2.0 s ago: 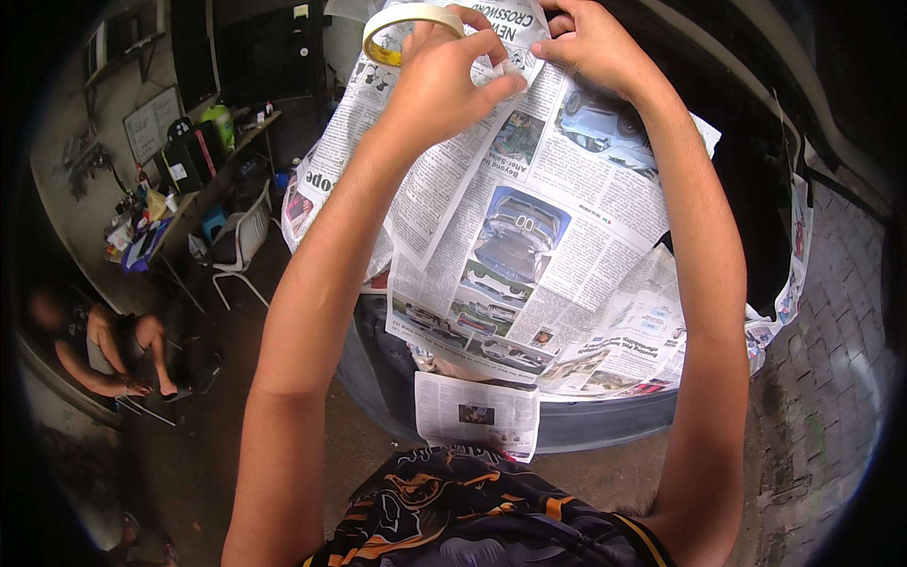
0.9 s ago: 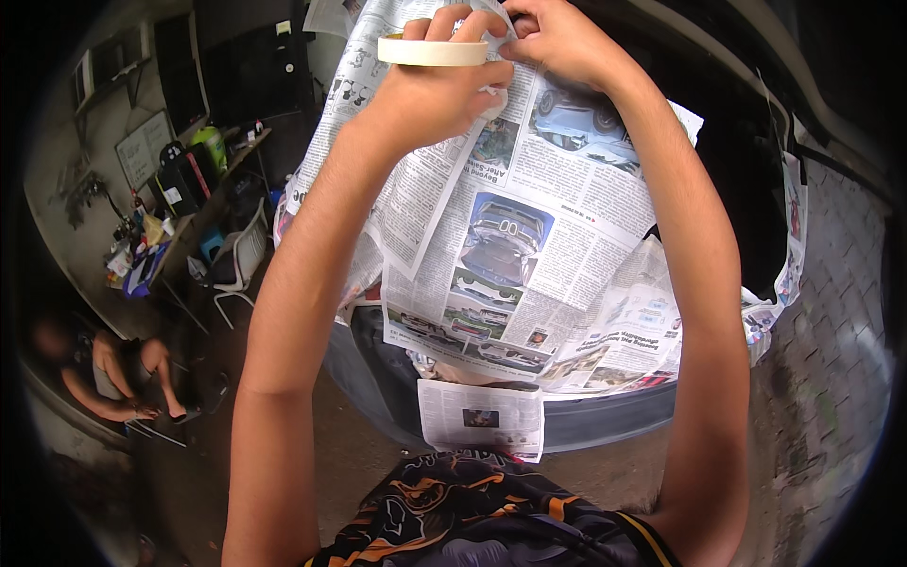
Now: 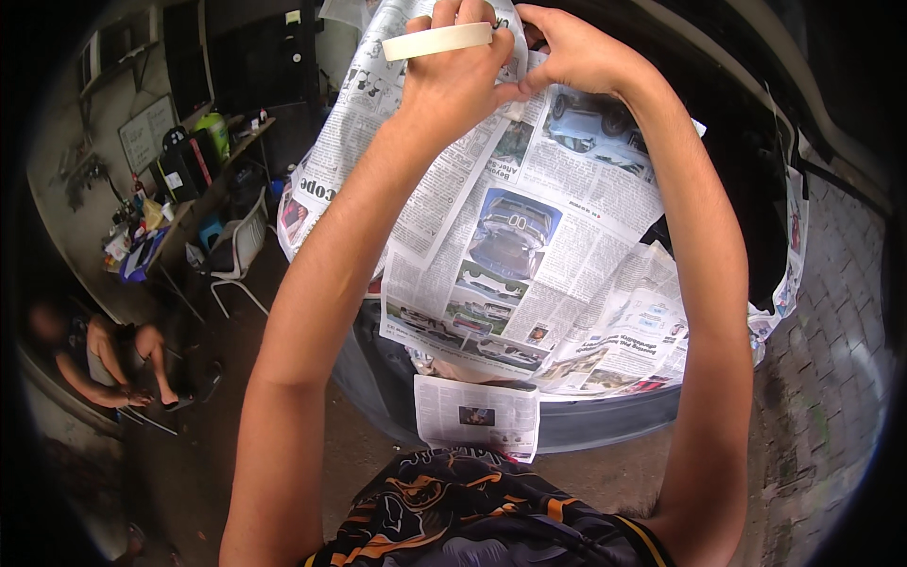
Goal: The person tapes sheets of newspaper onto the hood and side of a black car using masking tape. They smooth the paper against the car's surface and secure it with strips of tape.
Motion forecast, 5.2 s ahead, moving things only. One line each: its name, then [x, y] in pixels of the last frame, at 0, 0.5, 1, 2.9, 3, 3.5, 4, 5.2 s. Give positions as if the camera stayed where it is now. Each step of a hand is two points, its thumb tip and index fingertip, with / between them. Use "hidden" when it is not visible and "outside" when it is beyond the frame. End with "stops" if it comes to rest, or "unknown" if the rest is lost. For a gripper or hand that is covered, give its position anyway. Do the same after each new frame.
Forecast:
masking tape roll: [438, 43] [419, 68] [411, 103] [382, 393] [384, 399] [397, 410] [355, 391] [397, 352]
newspaper sheet with car photos: [524, 224] [528, 226] [530, 225] [508, 249] stops
newspaper sheet with horoscope and comics: [397, 113] [398, 117] [400, 113] [446, 155] stops
strip of masking tape: hidden hidden hidden hidden hidden [418, 404] [408, 380] [423, 315]
left hand: [515, 91]/[501, 36] [515, 107]/[481, 64] [513, 130]/[476, 99] [408, 429]/[389, 360] [412, 431]/[390, 363] [382, 408]/[383, 383] [402, 386]/[402, 381] [428, 321]/[431, 318]
right hand: [521, 78]/[489, 32] [524, 67]/[498, 42] [531, 66]/[505, 39] [412, 404]/[411, 385] [409, 410]/[403, 386] [440, 387]/[442, 386] [411, 378]/[402, 364] [436, 322]/[423, 311]

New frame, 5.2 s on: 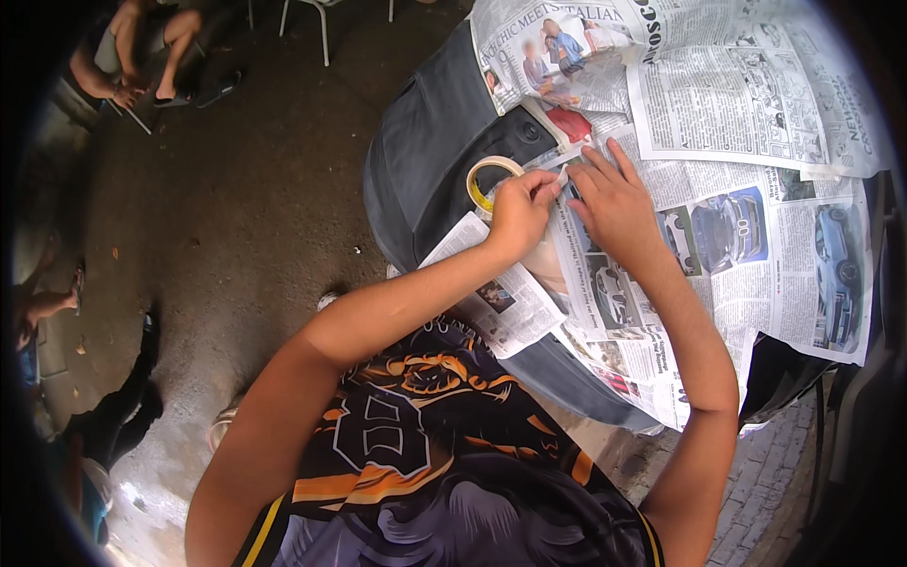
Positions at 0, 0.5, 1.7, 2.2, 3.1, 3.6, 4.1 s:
masking tape roll: [496, 186] [503, 188] [488, 183] [486, 179] [485, 216] [459, 236] [450, 253]
strip of masking tape: [561, 177] [567, 194] [555, 157] [557, 155] [540, 167] stops
left hand: [560, 188]/[559, 185] [566, 201]/[568, 194] [559, 165]/[540, 174] [558, 162]/[537, 175] [500, 236]/[490, 169] [471, 276]/[483, 201] [460, 289]/[474, 219]
right hand: [577, 198]/[576, 178] [579, 192]/[582, 185] [574, 162]/[573, 155] [575, 145]/[581, 139] [542, 209]/[540, 191] [485, 260]/[490, 247] [477, 272]/[483, 259]

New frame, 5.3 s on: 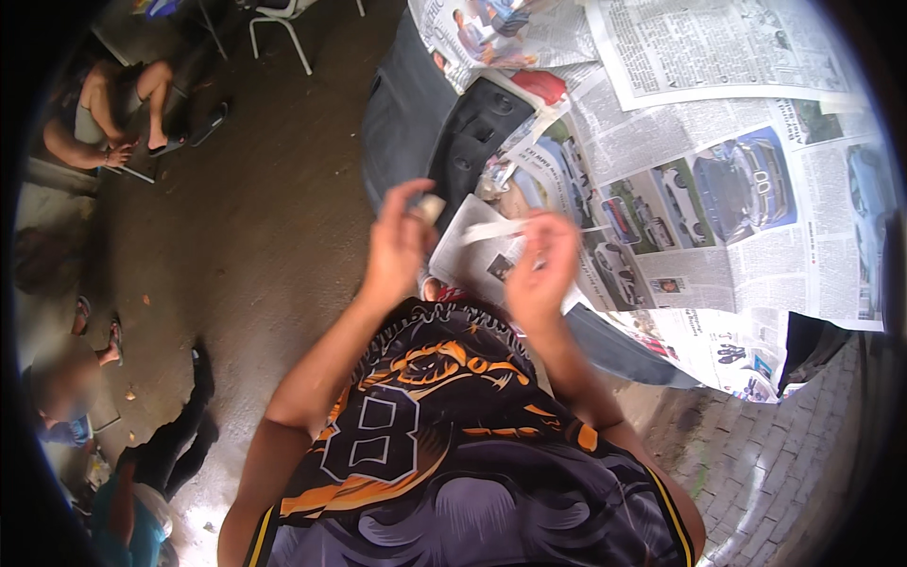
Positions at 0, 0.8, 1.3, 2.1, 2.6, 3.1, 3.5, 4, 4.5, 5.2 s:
masking tape roll: [422, 215] [532, 216] [569, 150] [585, 138] [561, 150] [543, 168] [466, 207] [475, 217] [457, 223] [446, 234]
newspaper sheet with car photos: [745, 191] [745, 191] [765, 183] [759, 184] [756, 179] [757, 180] [743, 190] stops
newspaper sheet with horoscope and comics: [701, 37] [701, 37] [740, 8] [736, 15] [731, 9] [732, 11] [711, 63] stops
strip of masking tape: [495, 230] [564, 141] [603, 70] [605, 67] [592, 71] [586, 79] [594, 78] stops
left hand: [416, 215]/[424, 187] [561, 155]/[566, 175] [596, 82]/[601, 106] [605, 72]/[592, 105] [581, 74]/[576, 117] [568, 93]/[557, 140] [481, 154]/[486, 170] [459, 237]/[461, 198] [462, 255]/[466, 228] [456, 264]/[465, 240]
right hand: [543, 224]/[552, 218] [639, 78]/[624, 47] [633, 63]/[604, 30] [621, 57]/[604, 26] [623, 51]/[602, 20] [621, 40]/[599, 13] [581, 149]/[566, 122] [500, 232]/[505, 212] [486, 240]/[491, 234] [476, 252]/[479, 244]

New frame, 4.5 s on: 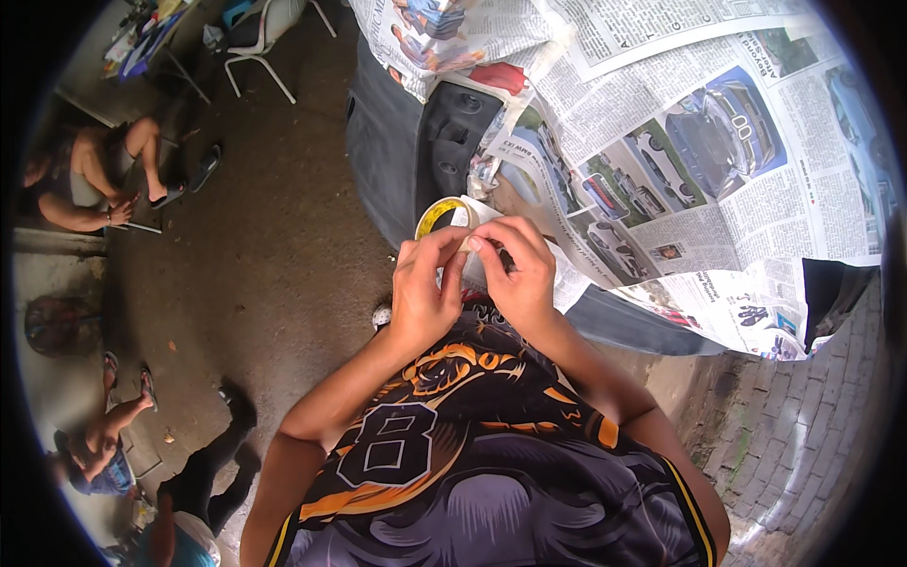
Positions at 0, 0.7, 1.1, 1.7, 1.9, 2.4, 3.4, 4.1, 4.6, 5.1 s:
masking tape roll: [446, 227] [439, 240] [446, 234] [454, 227] [454, 229] [444, 236] [518, 141] [630, 112] [584, 94] outside
newspaper sheet with car photos: [730, 145] [730, 145] [730, 145] [730, 145] [730, 145] [730, 145] [730, 145] [730, 145] [730, 145] [711, 135]
strip of masking tape: hidden hidden hidden hidden hidden [478, 234] [663, 187] [706, 210] [694, 167] [662, 18]
left hand: [458, 258]/[456, 230] [454, 267]/[457, 242] [458, 257]/[449, 232] [462, 242]/[455, 214] [459, 245]/[455, 210] [453, 248]/[455, 219] [588, 205]/[623, 168] [692, 207]/[697, 190] [670, 157]/[668, 145] [662, 37]/[632, 12]
right hand: [477, 239]/[481, 232] [471, 252]/[473, 243] [477, 245]/[479, 234] [482, 242]/[489, 225] [482, 240]/[486, 227] [493, 229]/[495, 226] [673, 207]/[685, 209] [714, 220]/[719, 218] [720, 211]/[741, 206] [837, 267]/[826, 209]

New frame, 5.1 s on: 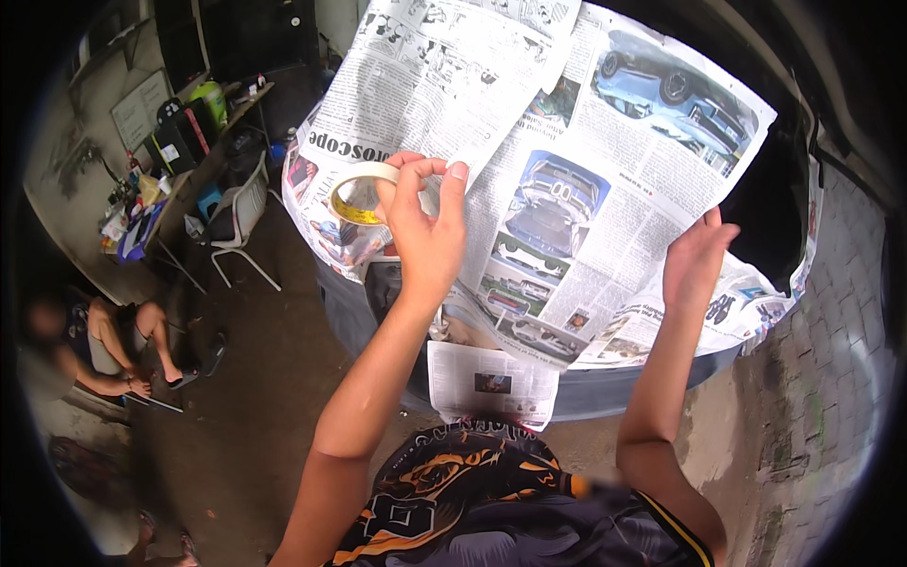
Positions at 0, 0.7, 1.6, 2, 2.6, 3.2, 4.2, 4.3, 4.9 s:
masking tape roll: [368, 194] [423, 51] [380, 161] [403, 182] [395, 166] [380, 178] [430, 381] [429, 395] [420, 399]
newspaper sheet with horoscope and comics: [442, 78] [448, 64] [441, 161] stops
strip of masking tape: [462, 159] hidden [498, 135] [503, 140] [511, 124] [498, 146] [491, 160] stops
left hand: [465, 174]/[444, 167] [557, 75]/[491, 11] [487, 140]/[468, 140] [497, 151]/[481, 168] [510, 149]/[471, 173] [489, 171]/[448, 176] [454, 407]/[432, 344] [463, 419]/[436, 357] [450, 417]/[423, 359]
right hand: [732, 214]/[701, 178] [657, 105]/[638, 104] [655, 142]/[638, 139] [645, 131]/[630, 129] [640, 118]/[627, 118] [647, 122]/[634, 123] [457, 386]/[455, 375] [462, 394]/[458, 387] [454, 398]/[447, 387]

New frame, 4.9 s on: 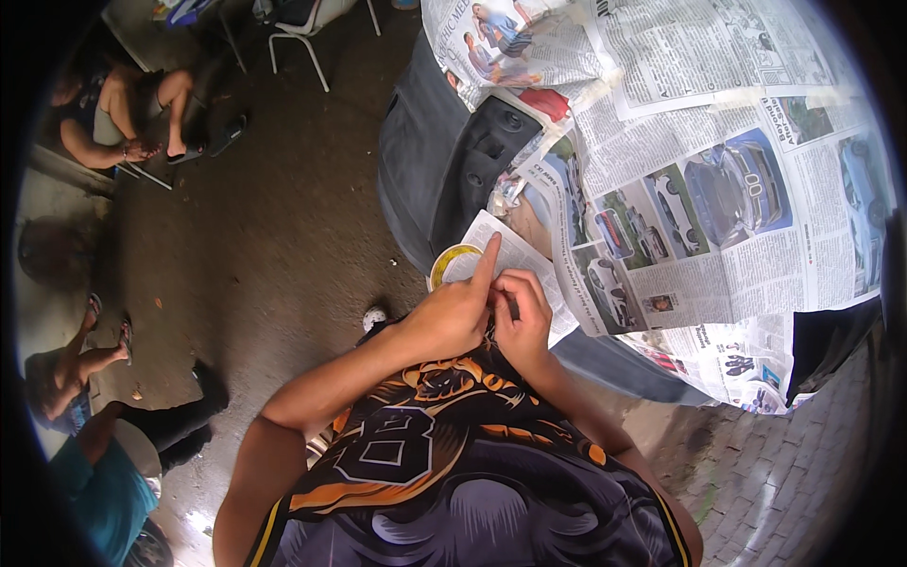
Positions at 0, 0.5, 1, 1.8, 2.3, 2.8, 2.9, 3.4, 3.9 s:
masking tape roll: [459, 274] [459, 248] [450, 255] [461, 267] [460, 256] [485, 184] [507, 183] [614, 181] [696, 185]
strip of masking tape: hidden hidden hidden [485, 273] [483, 267] [576, 275] [590, 280] [662, 287] [744, 254]
left hand: [480, 310]/[489, 232] [474, 284]/[478, 211] [460, 283]/[466, 217] [468, 292]/[487, 227] [458, 266]/[466, 226] [552, 287]/[563, 262] [559, 286]/[572, 270] [653, 272]/[665, 268] [730, 252]/[737, 250]
right hand: [493, 291]/[496, 276] [489, 269]/[492, 258] [475, 281]/[478, 257] [497, 272]/[500, 256] [509, 272]/[511, 268] [579, 286]/[592, 285] [596, 293]/[608, 294] [704, 270]/[720, 274] [747, 245]/[794, 246]

